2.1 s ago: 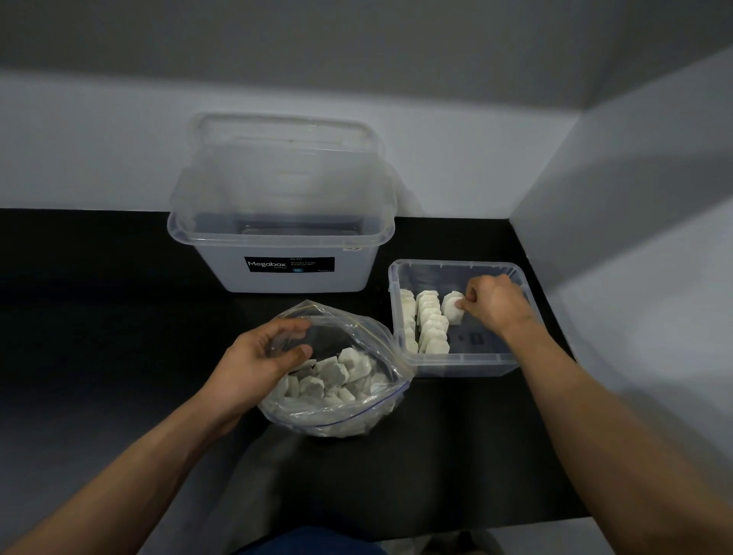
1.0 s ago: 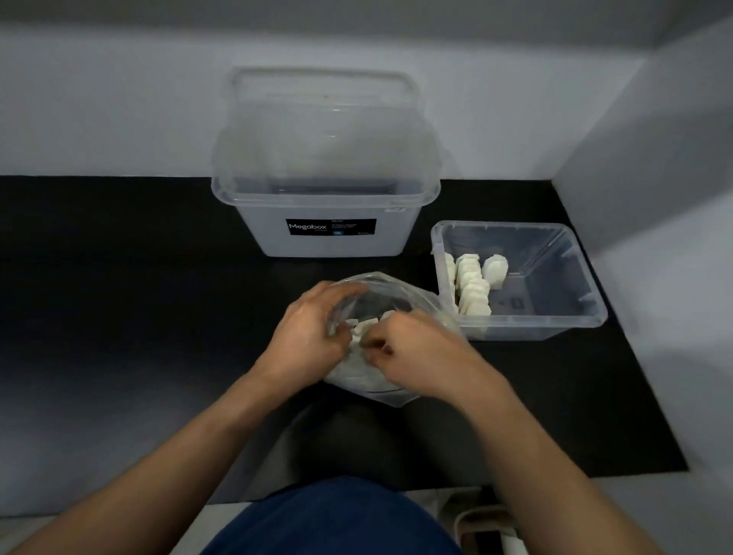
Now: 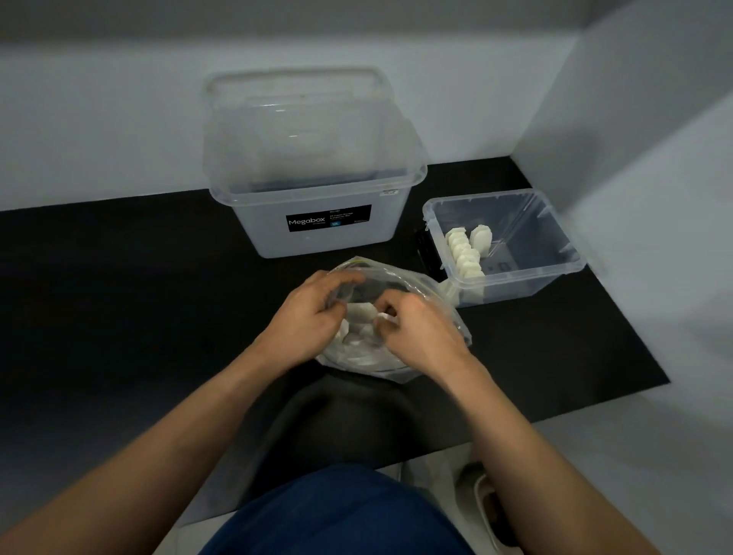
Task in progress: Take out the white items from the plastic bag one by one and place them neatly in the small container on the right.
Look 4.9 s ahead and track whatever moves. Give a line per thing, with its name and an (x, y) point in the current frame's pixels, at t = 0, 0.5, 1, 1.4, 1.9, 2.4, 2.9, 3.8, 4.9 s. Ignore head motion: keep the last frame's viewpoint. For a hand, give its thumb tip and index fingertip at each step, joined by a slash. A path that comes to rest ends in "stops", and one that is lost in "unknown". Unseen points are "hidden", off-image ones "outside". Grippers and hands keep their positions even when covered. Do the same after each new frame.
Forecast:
clear plastic zip bag: (384, 322) (383, 333) (390, 327) (406, 324) (411, 319) (410, 321) (411, 323) (406, 324) (409, 308)
small white sachet: (380, 317) (404, 316) (416, 307) (508, 217) (489, 250) (480, 248) (497, 238) stops
small white sachet: (360, 314) (380, 305) (382, 294) (398, 287) (399, 281) (395, 284) (405, 286) (411, 284) (518, 195)
left hand: (341, 304)/(365, 275) (375, 311)/(374, 310) (376, 302)/(371, 304) (392, 292)/(388, 293) (393, 290)/(392, 289) (390, 294)/(389, 293) (397, 294)/(399, 292) (400, 293)/(400, 294) (387, 282)/(382, 261)
right hand: (376, 318)/(373, 311) (402, 314)/(399, 306) (430, 309)/(434, 302) (537, 208)/(532, 203) (508, 241)/(497, 241) (494, 238)/(493, 235) (435, 282)/(428, 276) (422, 301)/(425, 298) (534, 189)/(528, 183)

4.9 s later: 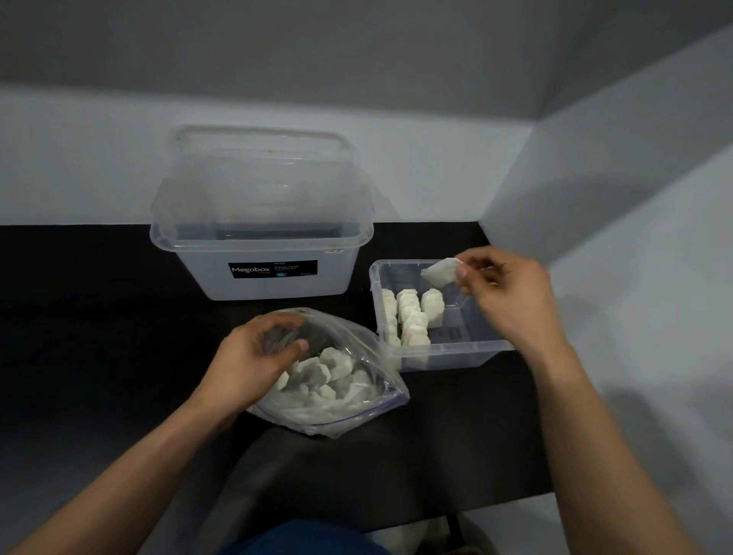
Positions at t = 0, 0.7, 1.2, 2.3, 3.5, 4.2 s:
clear plastic zip bag: (326, 374) (329, 371) (328, 378) (305, 380) (318, 372) (322, 370)
small white sachet: (441, 272) (437, 319) (434, 316) (434, 316) (434, 316) hidden
small white sachet: hidden hidden hidden (302, 371) (429, 291) hidden
left hand: (307, 344)/(306, 322) (301, 345)/(303, 318) (293, 364)/(305, 318) (283, 386)/(293, 324) (293, 363)/(287, 320) (297, 360)/(290, 322)
right hand: (460, 267)/(455, 260) (442, 309)/(442, 306) (352, 345)/(345, 334) (311, 370)/(309, 358) (443, 283)/(438, 283) (427, 338)/(423, 338)

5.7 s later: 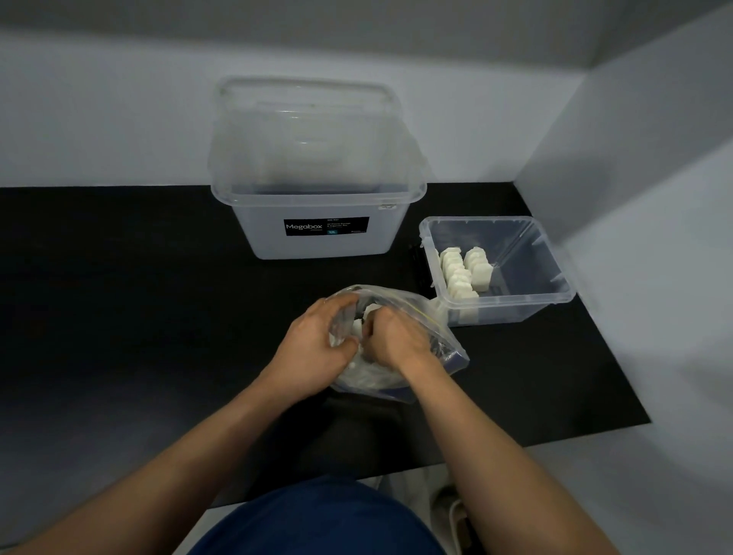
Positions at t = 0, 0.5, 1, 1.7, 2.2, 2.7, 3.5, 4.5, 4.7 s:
clear plastic zip bag: (389, 344) (387, 343) (383, 346) (382, 336) (370, 338) (378, 338) (391, 327) (397, 328) (398, 328)
small white sachet: hidden hidden hidden (359, 319) (386, 295) (377, 306) (503, 234) (482, 283) (483, 283)
left hand: (353, 337)/(357, 291) (345, 331)/(360, 298) (351, 333)/(360, 293) (352, 324)/(357, 285) (385, 320)/(377, 298) (366, 323)/(366, 319) (365, 311)/(361, 279) (370, 313)/(365, 280) (359, 318)/(363, 281)
right hand: (367, 339)/(368, 339) (368, 335)/(372, 340) (356, 336)/(366, 333) (361, 334)/(354, 317) (388, 314)/(396, 305) (386, 314)/(389, 282) (527, 225)/(521, 219) (496, 271)/(495, 263) (482, 264)/(481, 252)

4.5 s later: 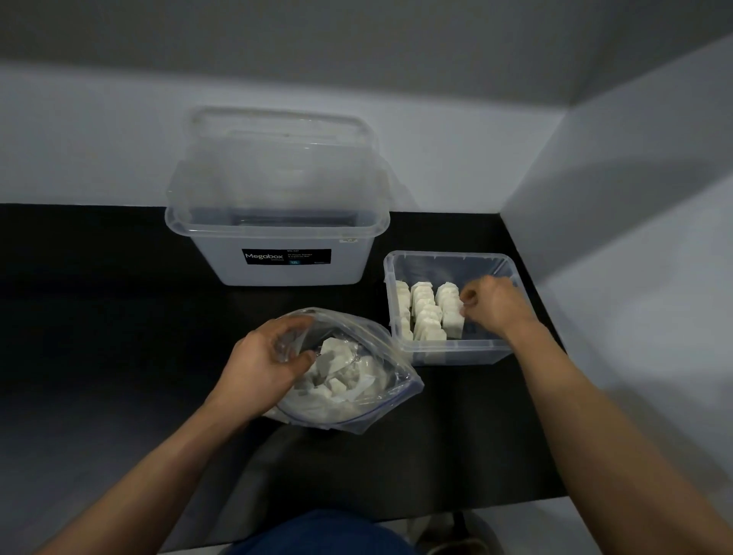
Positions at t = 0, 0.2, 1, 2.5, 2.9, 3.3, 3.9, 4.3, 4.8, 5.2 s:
small white sachet: hidden hidden hidden (401, 314) (467, 307) (457, 327) stops
left hand: (313, 354)/(313, 318) (302, 357)/(310, 318) (310, 374)/(321, 326) (297, 354)/(303, 310) (299, 357)/(303, 314) (294, 363)/(300, 319) (296, 357)/(304, 314) (299, 370)/(316, 322) (304, 363)/(313, 313) (302, 355)/(302, 299)
right hand: (466, 310)/(467, 300) (435, 307)/(435, 294) (343, 364)/(347, 347) (424, 315)/(417, 306) (487, 295)/(475, 297) (463, 320)/(456, 316) (433, 302)/(433, 292) (336, 367)/(323, 348) (332, 356)/(331, 348) (369, 344)/(364, 339)

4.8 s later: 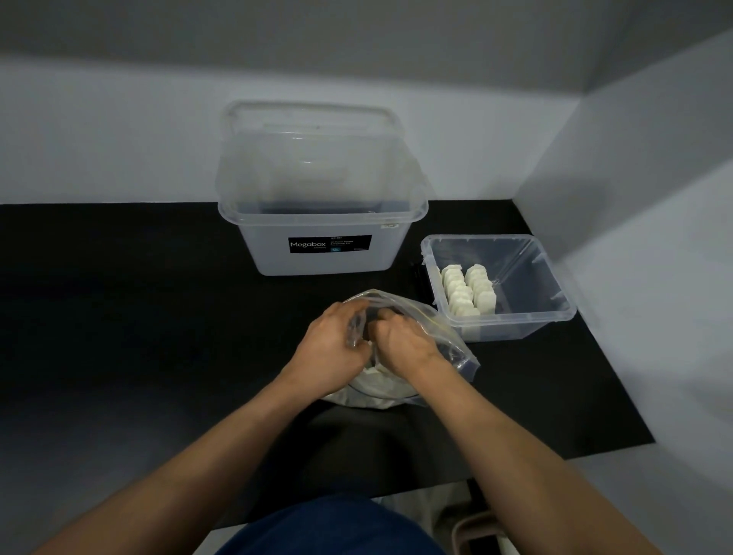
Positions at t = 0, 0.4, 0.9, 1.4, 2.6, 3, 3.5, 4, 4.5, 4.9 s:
clear plastic zip bag: (395, 350) (389, 341) (401, 344) (397, 341) (394, 376) (400, 376) (388, 362) (398, 367) (400, 360) (411, 357)
small white sachet: hidden (422, 318) (518, 267) (492, 306) stops
small white sachet: hidden hidden hidden hidden hidden hidden (391, 362) (407, 354) (495, 303) (511, 288)
small white sachet: hidden hidden hidden hidden hidden hidden hidden (388, 362) (397, 327) (404, 315)
left hand: (365, 340)/(368, 294) (362, 333)/(356, 281) (374, 334)/(367, 282) (365, 333)/(362, 282) (370, 413)/(374, 320) (367, 385)/(388, 337) (366, 365)/(365, 311) (390, 361)/(395, 358) (383, 335)/(383, 330) (389, 325)/(394, 318)
right hand: (378, 337)/(374, 330) (444, 314)/(440, 309) (539, 266)/(535, 268) (521, 311)/(514, 310) (381, 379)/(392, 381) (381, 378)/(378, 378) (406, 355)/(399, 341) (411, 343)/(407, 333) (514, 299)/(510, 285) (522, 278)/(513, 276)

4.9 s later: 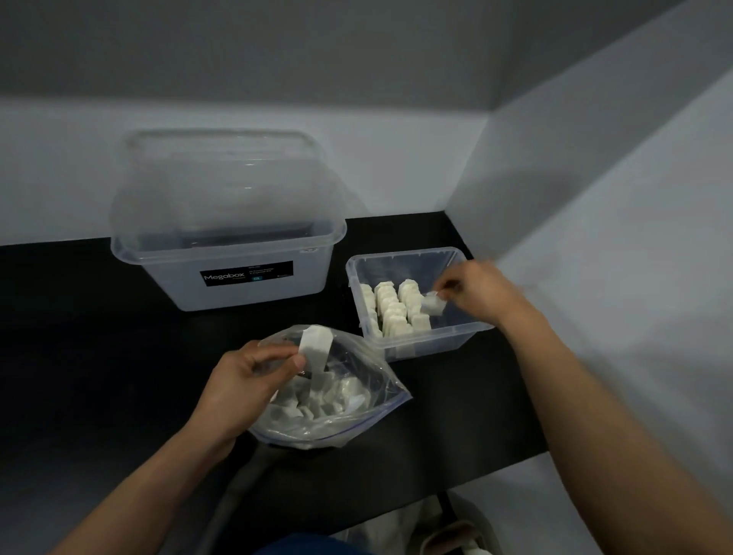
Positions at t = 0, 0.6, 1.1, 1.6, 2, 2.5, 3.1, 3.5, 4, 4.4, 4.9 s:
clear plastic zip bag: (326, 389) (330, 389) (325, 403) (322, 374) (323, 371) (324, 372) (312, 402) (315, 405) (303, 400) (307, 389) (316, 381)
small white sachet: (433, 303) (424, 326) (424, 326) (424, 326) hidden hidden hidden hidden hidden hidden hidden
small white sachet: (315, 347) (322, 354) (321, 376) (438, 296) (423, 334) stops
small white sachet: hidden hidden hidden hidden hidden hidden hidden (291, 397) (322, 382) (323, 372) (438, 262)
small white sachet: hidden hidden hidden hidden hidden hidden hidden hidden (298, 392) (296, 362) (305, 349)
left hand: (303, 358)/(306, 350) (308, 367)/(312, 355) (312, 381)/(317, 358) (301, 361)/(282, 316) (296, 358)/(276, 315) (281, 373)/(282, 320) (280, 422)/(274, 337) (282, 414)/(285, 342) (294, 407)/(301, 387) (287, 379)/(291, 371) (301, 363)/(304, 359)
right hand: (444, 292)/(436, 291) (430, 308)/(423, 299) (327, 368)/(318, 363) (446, 283)/(439, 283) (434, 325)/(426, 328) (421, 294)/(417, 283) (293, 410)/(303, 403) (292, 405)/(291, 390) (321, 389)/(313, 373) (332, 368)/(324, 351) (447, 265)/(445, 257)

